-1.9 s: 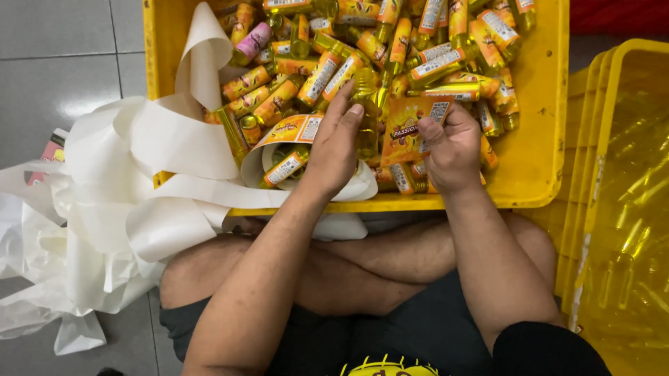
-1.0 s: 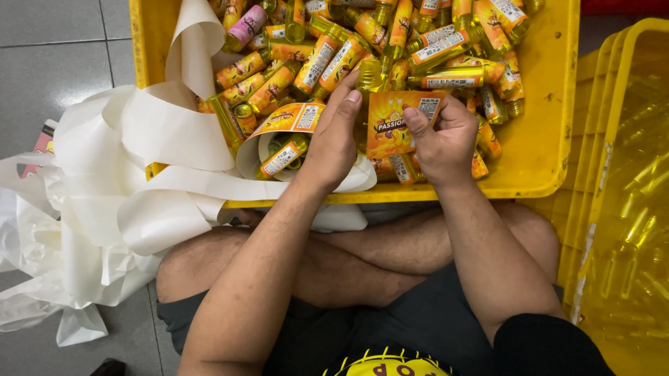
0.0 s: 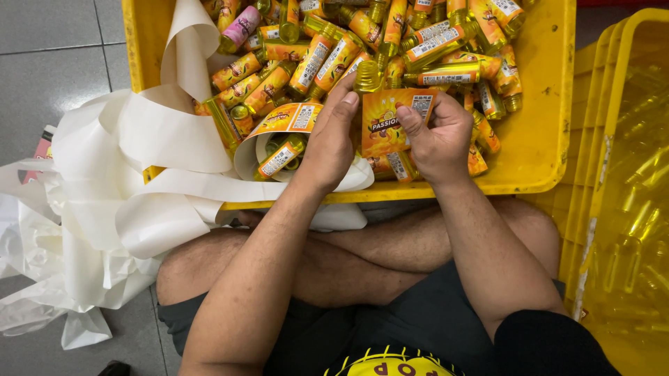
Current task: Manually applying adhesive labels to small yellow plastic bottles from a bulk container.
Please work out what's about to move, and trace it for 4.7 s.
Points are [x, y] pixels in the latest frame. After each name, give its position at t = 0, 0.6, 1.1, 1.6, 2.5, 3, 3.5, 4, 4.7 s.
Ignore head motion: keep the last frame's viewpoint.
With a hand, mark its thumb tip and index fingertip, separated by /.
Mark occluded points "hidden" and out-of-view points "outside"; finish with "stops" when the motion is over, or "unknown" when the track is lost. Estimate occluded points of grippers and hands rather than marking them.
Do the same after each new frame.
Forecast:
small yellow plastic bottle: [367, 104] [364, 103] [366, 102] [365, 110] [356, 115] [376, 121] [390, 132] [387, 129] [385, 125]
orange Passion label: [397, 121] [388, 120] [387, 118] [387, 125] [379, 126] [393, 129] [398, 135] [395, 136] [390, 135]
left hand: [349, 101]/[362, 72] [350, 100]/[362, 69] [387, 142]/[359, 75] [365, 101]/[362, 71] [333, 85]/[356, 69] [385, 115]/[385, 71] [397, 148]/[397, 114] [390, 138]/[393, 114] [377, 123]/[392, 100]
right hand: [406, 110]/[406, 110] [410, 105]/[404, 109] [420, 100]/[409, 118] [421, 101]/[413, 123] [413, 107]/[410, 131] [426, 96]/[418, 121] [419, 98]/[414, 121] [412, 99]/[409, 117] [407, 103]/[404, 121]

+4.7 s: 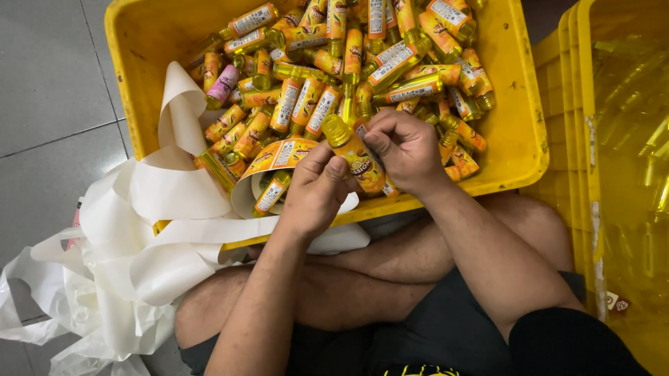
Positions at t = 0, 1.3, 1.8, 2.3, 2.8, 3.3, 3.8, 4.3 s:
small yellow plastic bottle: [353, 155] [372, 136] [435, 158] [428, 153] stops
orange Passion label: [360, 163] [380, 144] [434, 159] [428, 153] stops
roll of orange labels on white backing strip: [272, 180] [272, 180] [301, 181] [301, 174] [298, 171] [305, 161] [310, 152] [320, 151]
left hand: [341, 156]/[355, 131] [368, 171]/[343, 124] [344, 216]/[332, 198] [336, 219]/[319, 199] [286, 222]/[293, 205] [291, 204]/[289, 179] [294, 205]/[290, 174] [293, 202]/[288, 155]
right hand: [364, 133]/[368, 149] [397, 139]/[390, 108] [454, 157]/[458, 145] [458, 157]/[456, 151] [461, 146]/[457, 140] [453, 144]/[454, 137] [340, 154]/[332, 146] [296, 207]/[302, 185]

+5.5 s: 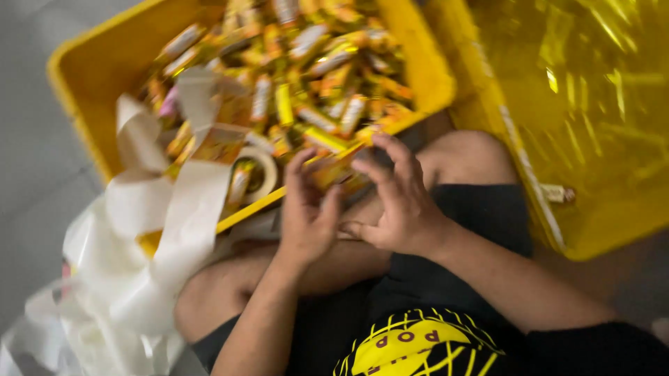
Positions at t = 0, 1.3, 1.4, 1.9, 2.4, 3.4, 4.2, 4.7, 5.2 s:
small yellow plastic bottle: hidden [565, 97] [516, 82] [225, 148] [249, 140] [242, 137] stops
orange Passion label: [337, 167] [635, 60] [600, 32] [293, 126] [295, 127] [286, 141] [286, 143] [286, 144] [268, 143]
left hand: [341, 190]/[316, 149] [559, 125]/[570, 73] [513, 117]/[512, 64] [226, 162]/[212, 129] [226, 134]/[241, 113] [229, 137]/[244, 107] [231, 142]/[245, 109] stops
right hand: [339, 221]/[358, 154] [561, 113]/[623, 82] [547, 108]/[605, 61] [307, 115]/[313, 120] [296, 108]/[302, 117] [288, 126]/[291, 131] [287, 128]/[291, 131] [285, 128]/[290, 133] [280, 125]/[273, 110]

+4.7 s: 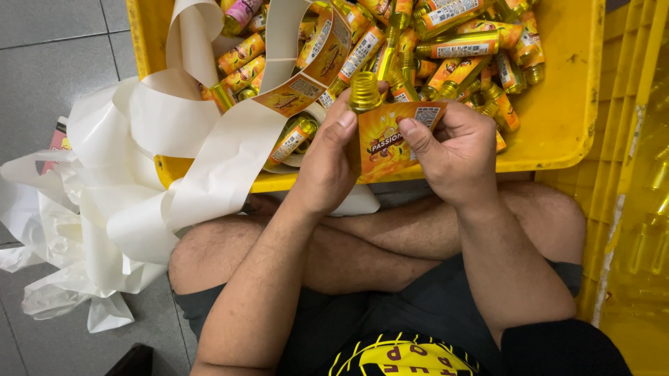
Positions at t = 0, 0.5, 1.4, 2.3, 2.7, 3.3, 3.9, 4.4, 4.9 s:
small yellow plastic bottle: [365, 120] [364, 123] [367, 126] [378, 138] [390, 142] [387, 139] [384, 136] [374, 126] [379, 118]
orange Passion label: [398, 139] [387, 137] [396, 139] [398, 145] [400, 149] [391, 151] [395, 142] [387, 128] [388, 122]
left hand: [354, 127]/[384, 87] [352, 126]/[387, 85] [390, 182]/[379, 84] [372, 146]/[391, 100] [385, 159]/[399, 112] [365, 140]/[385, 120] [393, 160]/[385, 105] [376, 127]/[368, 111] [382, 130]/[368, 102]
right hand: [408, 121]/[407, 127] [412, 120]/[407, 94] [429, 115]/[425, 126] [424, 107]/[428, 139] [421, 109]/[423, 137] [410, 120]/[411, 141] [392, 137]/[407, 114] [376, 147]/[390, 90] [394, 135]/[388, 104]

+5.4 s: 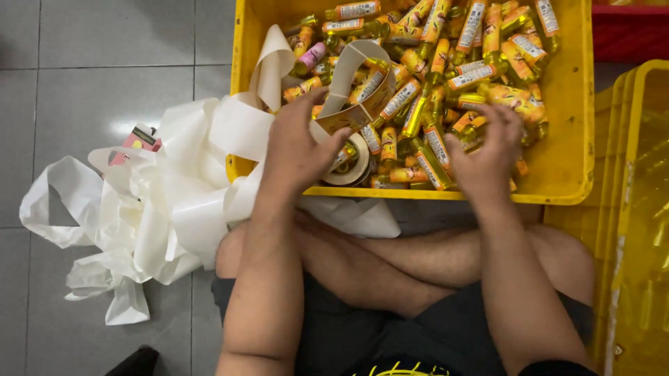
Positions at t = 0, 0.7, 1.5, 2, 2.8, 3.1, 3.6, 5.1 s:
roll of orange labels on white backing strip: [346, 141] [365, 135] [355, 138] [345, 126] [343, 139] [376, 126] [346, 144] [346, 144]
orange Passion label: hidden [378, 133] [372, 135] [367, 142] [453, 127] [479, 151] [593, 255] outside
left hand: [346, 135]/[324, 90] [352, 146]/[353, 132] [339, 153]/[354, 117] [356, 164]/[372, 123] [328, 150]/[328, 106] [439, 178]/[433, 131] [571, 259]/[588, 222] [565, 256]/[579, 213]
right hand: [447, 135]/[480, 107] [389, 159]/[405, 141] [391, 137]/[383, 133] [366, 165]/[363, 159] [482, 126]/[472, 131] [511, 158]/[503, 160] [584, 274]/[641, 238] [629, 262]/outside

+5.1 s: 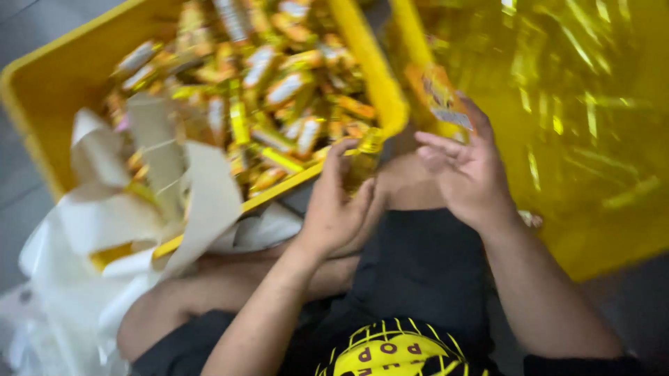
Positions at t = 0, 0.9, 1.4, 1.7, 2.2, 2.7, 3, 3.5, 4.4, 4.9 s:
small yellow plastic bottle: [362, 162] [163, 158] [143, 164] [139, 164] [138, 166] [144, 164] [144, 163] [147, 164] [152, 159] [143, 160]
orange Passion label: [439, 99] [216, 148] [212, 163] [209, 164] [203, 167] [200, 165] [202, 165] [190, 164] [196, 155] [185, 153]
left hand: [369, 185]/[355, 143] [133, 157]/[159, 131] [121, 165]/[142, 128] [121, 168]/[141, 128] [122, 169]/[140, 127] [128, 169]/[145, 128] [129, 169]/[149, 128] [131, 171]/[150, 129] [146, 178]/[161, 127] [167, 190]/[153, 129]
right hand: [425, 159]/[458, 105] [209, 128]/[221, 142] [205, 142]/[213, 146] [204, 145]/[210, 146] [199, 146]/[207, 149] [197, 146]/[205, 149] [199, 146]/[205, 148] [205, 143]/[211, 144] [212, 134]/[218, 130] [210, 139]/[207, 129]

